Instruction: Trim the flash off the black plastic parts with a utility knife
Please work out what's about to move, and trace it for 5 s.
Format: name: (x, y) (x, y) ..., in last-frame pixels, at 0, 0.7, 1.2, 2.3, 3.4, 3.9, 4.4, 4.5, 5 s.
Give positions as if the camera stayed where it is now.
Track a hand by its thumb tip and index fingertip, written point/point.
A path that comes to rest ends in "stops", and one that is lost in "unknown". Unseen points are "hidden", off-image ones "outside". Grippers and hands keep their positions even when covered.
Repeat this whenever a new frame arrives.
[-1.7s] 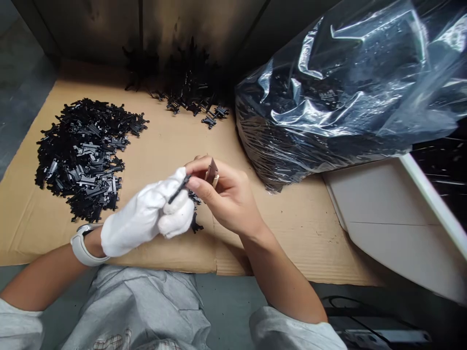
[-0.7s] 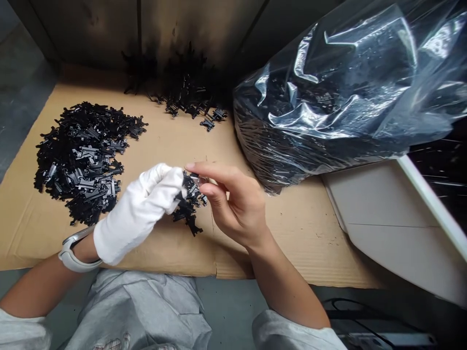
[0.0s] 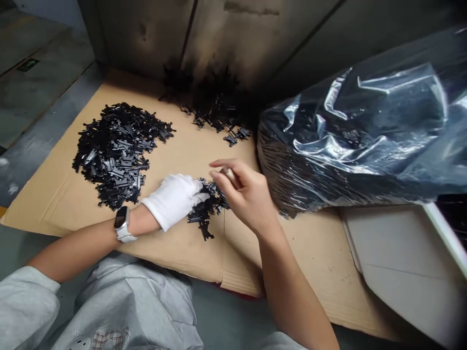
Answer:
utility knife: (228, 174) (195, 143) (245, 187) (229, 199) (230, 203) (234, 202) (233, 202) (233, 200) (242, 196)
black plastic part: hidden (173, 155) (219, 196) (217, 194) (214, 200) (215, 201) (213, 201) (214, 199) (214, 190)
left hand: (207, 192)/(195, 193) (208, 180)/(211, 185) (218, 192)/(197, 206) (217, 193)/(208, 209) (217, 198)/(218, 210) (218, 200)/(220, 214) (221, 203)/(213, 216) (220, 194)/(210, 215) (229, 179)/(198, 201)
right hand: (211, 170)/(207, 167) (173, 155)/(177, 157) (213, 181)/(217, 184) (225, 201)/(211, 162) (229, 207)/(207, 177) (230, 208)/(208, 178) (230, 206)/(209, 171) (230, 206)/(212, 170) (226, 192)/(208, 182)

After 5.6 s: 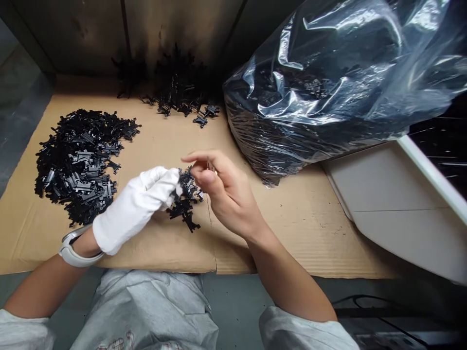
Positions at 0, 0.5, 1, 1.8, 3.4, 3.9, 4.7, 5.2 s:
utility knife: (209, 167) (193, 182) (201, 150) (149, 152) (167, 200) (169, 196) (202, 181) (205, 176)
black plastic part: hidden hidden hidden (135, 160) hidden hidden (166, 192) (174, 188)
left hand: (177, 177)/(171, 191) (173, 179)/(168, 195) (181, 185)/(170, 194) (151, 168)/(165, 168) unknown
right hand: (196, 173)/(181, 169) (187, 183)/(171, 170) (200, 151)/(191, 145) (137, 165)/(143, 165) (161, 209)/(143, 177) (160, 209)/(145, 180) (170, 183)/(161, 185) (176, 174)/(184, 185)

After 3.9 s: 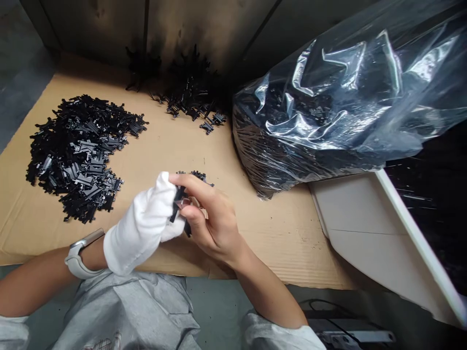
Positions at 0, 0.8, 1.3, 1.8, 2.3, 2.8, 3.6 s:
utility knife: (187, 203) (219, 191) (223, 185) (207, 191) (210, 195) (230, 162) (129, 140)
black plastic part: hidden (179, 196) (186, 193) (191, 185) (193, 191) hidden hidden
right hand: (176, 215)/(163, 183) (186, 188)/(174, 189) (196, 181)/(195, 191) (205, 194)/(186, 177) (198, 200)/(186, 183) (235, 161)/(213, 151) (124, 145)/(123, 143)

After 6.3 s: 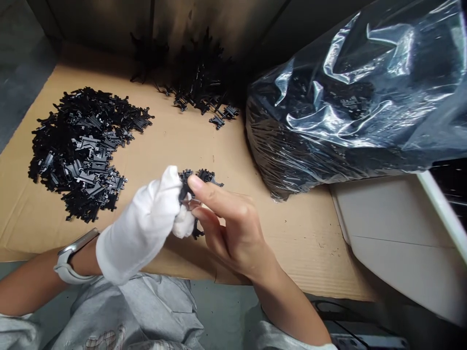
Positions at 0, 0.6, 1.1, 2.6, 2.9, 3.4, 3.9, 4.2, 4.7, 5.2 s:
utility knife: (194, 203) (197, 203) (230, 199) (223, 178) (240, 157) (131, 141) (142, 128) (217, 144) (206, 218) (194, 217)
black plastic part: (183, 190) (185, 192) (192, 190) (203, 193) hidden hidden hidden hidden hidden hidden
black plastic part: hidden hidden hidden hidden hidden hidden hidden (176, 127) (182, 174) (177, 183)
right hand: (191, 208)/(180, 174) (195, 203)/(176, 181) (193, 195)/(193, 187) (222, 181)/(208, 165) (237, 160)/(224, 149) (131, 149)/(125, 142) (143, 132)/(134, 132) (191, 133)/(181, 132) (187, 195)/(185, 197) (169, 212)/(176, 193)

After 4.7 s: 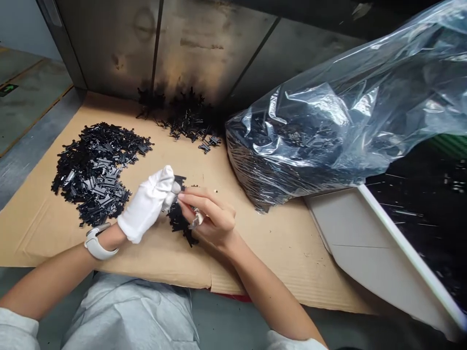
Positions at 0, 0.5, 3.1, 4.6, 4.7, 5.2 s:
utility knife: (197, 218) (188, 216) (197, 195) (184, 173) (152, 165) (135, 155)
black plastic part: (179, 185) (175, 193) (175, 201) hidden hidden hidden
right hand: (183, 201)/(181, 201) (170, 213)/(175, 198) (178, 192)/(180, 200) (171, 174)/(169, 174) (150, 169)/(146, 166) (134, 162)/(131, 159)

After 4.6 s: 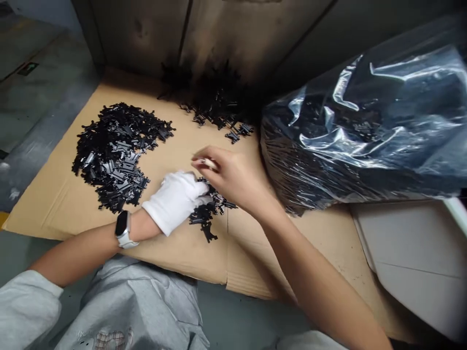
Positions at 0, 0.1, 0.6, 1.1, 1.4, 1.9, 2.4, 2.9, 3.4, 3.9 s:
utility knife: (207, 163) (171, 152) (152, 141) (236, 145) (238, 180) (216, 193) (217, 197) (227, 199) (220, 196) (220, 197)
black plastic part: hidden hidden hidden (200, 132) (203, 182) (205, 190) (205, 196) (205, 191) (205, 189) (207, 195)
left hand: (209, 195)/(196, 194) (209, 195)/(199, 193) (222, 197)/(204, 200) (178, 143)/(190, 166) (204, 169)/(199, 194) (204, 180)/(199, 203) (206, 189)/(207, 211) (208, 185)/(211, 211) (203, 172)/(200, 214) (215, 187)/(211, 206)
right hand: (192, 164)/(189, 163) (168, 157)/(164, 153) (151, 148)/(147, 145) (199, 135)/(205, 142) (209, 181)/(208, 184) (211, 196)/(200, 169) (210, 202)/(200, 175) (214, 207)/(205, 169) (223, 199)/(204, 167) (213, 202)/(199, 172)

